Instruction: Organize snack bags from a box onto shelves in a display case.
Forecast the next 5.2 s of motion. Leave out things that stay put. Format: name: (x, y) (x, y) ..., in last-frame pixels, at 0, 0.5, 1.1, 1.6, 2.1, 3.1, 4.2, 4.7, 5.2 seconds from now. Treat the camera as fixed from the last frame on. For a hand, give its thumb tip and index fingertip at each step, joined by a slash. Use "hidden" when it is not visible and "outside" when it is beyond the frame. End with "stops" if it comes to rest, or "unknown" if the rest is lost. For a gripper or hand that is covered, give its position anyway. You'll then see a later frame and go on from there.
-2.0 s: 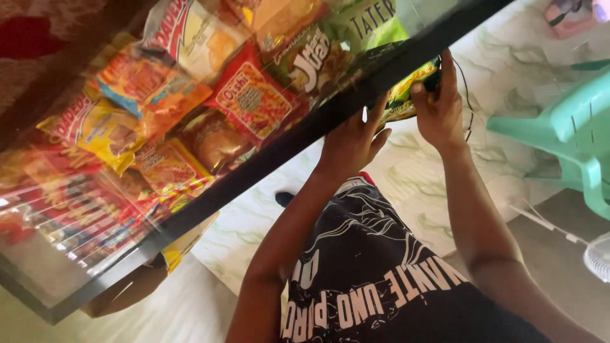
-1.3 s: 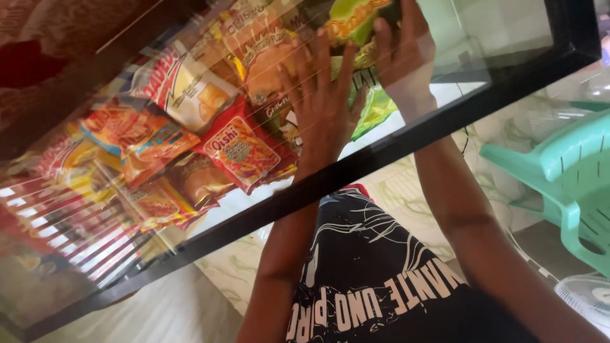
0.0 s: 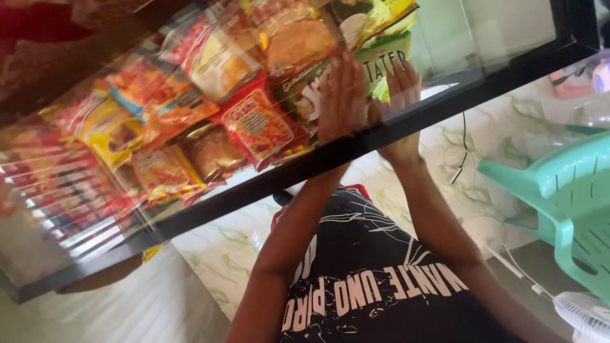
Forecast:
black and yellow Piattos cheese bag: hidden hidden hidden (149, 218) (168, 208) (192, 294) (243, 296) (252, 296) (256, 313)
left hand: (375, 99)/(354, 62) (290, 251)/(288, 236) (219, 256)/(218, 246) (128, 222)/(122, 215) (159, 220)/(159, 212) (159, 300)/(173, 293) (215, 305)/(231, 299) (222, 315)/(227, 299) (242, 317)/(246, 301)
right hand: (374, 100)/(389, 73) (300, 240)/(293, 237) (213, 274)/(205, 266) (155, 214)/(154, 206) (178, 213)/(185, 205) (210, 303)/(220, 292) (277, 314)/(280, 301) (295, 295)/(297, 289) (256, 318)/(261, 302)

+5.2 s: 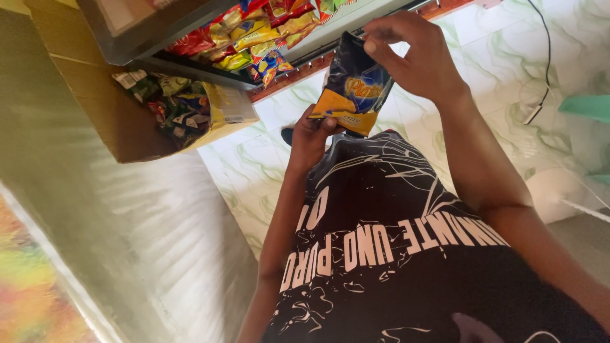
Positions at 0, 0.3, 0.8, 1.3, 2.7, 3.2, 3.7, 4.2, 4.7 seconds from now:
black and yellow Piattos cheese bag: (356, 89) (365, 87) (346, 82) (357, 85) (359, 104) (348, 93) (334, 102) (332, 101) (340, 80)
left hand: (332, 118)/(334, 108) (327, 117)/(329, 111) (315, 113)/(319, 100) (348, 127)/(344, 110) (331, 93)/(327, 92) (322, 78)/(310, 61) (322, 55)/(315, 60) (317, 52)/(312, 58) (292, 69)/(295, 46)
right hand: (369, 47)/(374, 31) (370, 29)/(381, 32) (373, 48)/(377, 49) (391, 46)/(395, 51) (372, 70)/(372, 61) (376, 106)/(375, 87) (377, 101)/(370, 101) (362, 122)/(356, 114) (371, 106)/(362, 96)

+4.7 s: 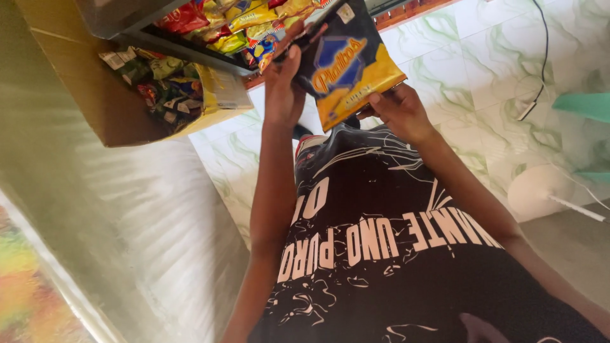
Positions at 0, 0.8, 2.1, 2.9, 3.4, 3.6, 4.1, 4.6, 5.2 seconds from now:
black and yellow Piattos cheese bag: (345, 65) (341, 62) (355, 60) (367, 89) (327, 111) (332, 100) (343, 96) (392, 77) (368, 70)
left hand: (295, 49)/(299, 24) (278, 41)/(301, 28) (347, 101)/(354, 102) (330, 87)/(339, 87) (335, 87)/(360, 92) (339, 95)/(377, 114) (331, 91)/(355, 88) (306, 99)/(308, 99) (345, 103)/(337, 68)
right hand: (375, 95)/(366, 84) (348, 118)/(339, 124) (412, 38)/(400, 39) (414, 38)/(395, 46) (379, 79)/(365, 59) (364, 73)/(364, 74) (375, 62)/(373, 70) (432, 66)/(435, 50) (404, 72)/(425, 41)

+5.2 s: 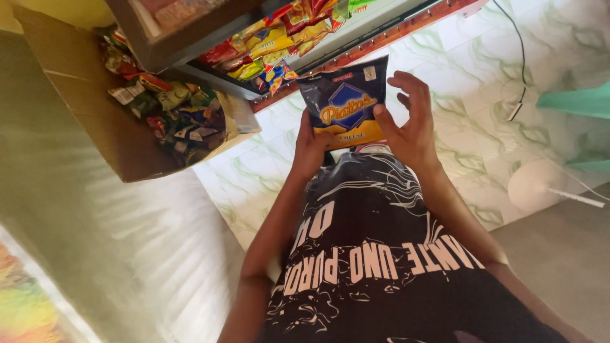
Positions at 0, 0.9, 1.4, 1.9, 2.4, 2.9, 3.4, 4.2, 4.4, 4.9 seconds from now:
black and yellow Piattos cheese bag: (346, 105) outside outside outside outside outside stops
left hand: (329, 134)/(319, 102) (348, 55)/(318, 24) (309, 16)/(295, 1) outside outside (319, 42)/(288, 25) (339, 36)/(327, 11) (334, 52)/(309, 21) (329, 86)/(318, 74) (251, 132)/(233, 122)
right hand: (379, 106)/(394, 79) (377, 15)/outside outside outside outside (343, 33)/outside (343, 25)/outside (354, 45)/(349, 11) (350, 81)/(349, 54) (283, 134)/(274, 128)

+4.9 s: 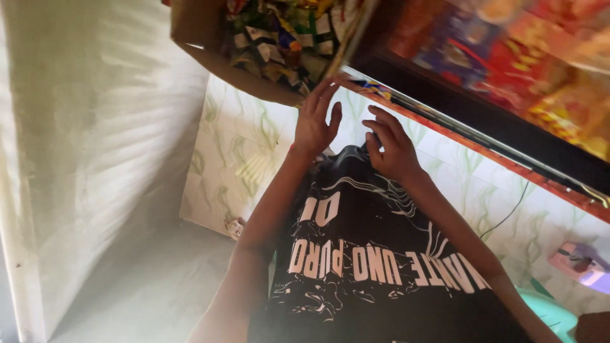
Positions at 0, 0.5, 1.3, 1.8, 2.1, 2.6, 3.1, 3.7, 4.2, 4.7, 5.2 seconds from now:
Piattos cheese bag with red stripe: (264, 46) (272, 30) (288, 58) (358, 132) (378, 143) (396, 163) (396, 158) (389, 178) (385, 174) (388, 156) (391, 144)
left hand: (340, 106)/(337, 84) (274, 45)/(276, 29) (260, 32)/(252, 20) (340, 120)/(342, 112) (357, 130)/(355, 121) (366, 150)/(365, 119) (348, 121)/(350, 129) (353, 124)/(357, 129) (348, 126)/(352, 134) (341, 111)/(346, 128) (340, 120)/(346, 131)
right hand: (368, 136)/(365, 125) (294, 75)/(293, 64) (296, 88)/(300, 80) (386, 144)/(385, 136) (396, 156)/(404, 143) (417, 148)/(416, 148) (427, 161)/(423, 161) (435, 162)/(428, 164) (423, 163)/(427, 149) (421, 161)/(419, 148) (408, 168)/(403, 165)

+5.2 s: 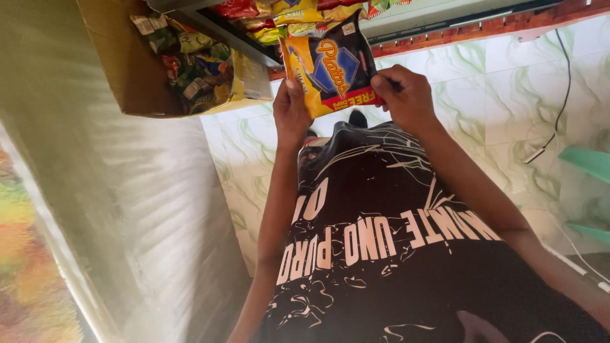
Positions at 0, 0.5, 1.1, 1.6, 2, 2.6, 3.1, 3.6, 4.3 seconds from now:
Piattos cheese bag with red stripe: (330, 67) (329, 98) (343, 111) (327, 103) (342, 100) (351, 87) (347, 85) (336, 86) (352, 100)
left hand: (289, 80)/(304, 88) (279, 77)/(296, 83) (294, 80)/(306, 86) (277, 84)/(292, 85) (296, 90)/(306, 84) (339, 103)/(341, 100) (327, 94)/(337, 91) (334, 96)/(330, 80) (342, 107)/(334, 93)
right hand: (371, 82)/(370, 84) (371, 110)/(374, 108) (390, 66)/(397, 90) (368, 92)/(366, 90) (367, 92)/(365, 94) (414, 51)/(408, 46) (374, 93)/(371, 69) (356, 117)/(351, 87) (392, 54)/(382, 65)

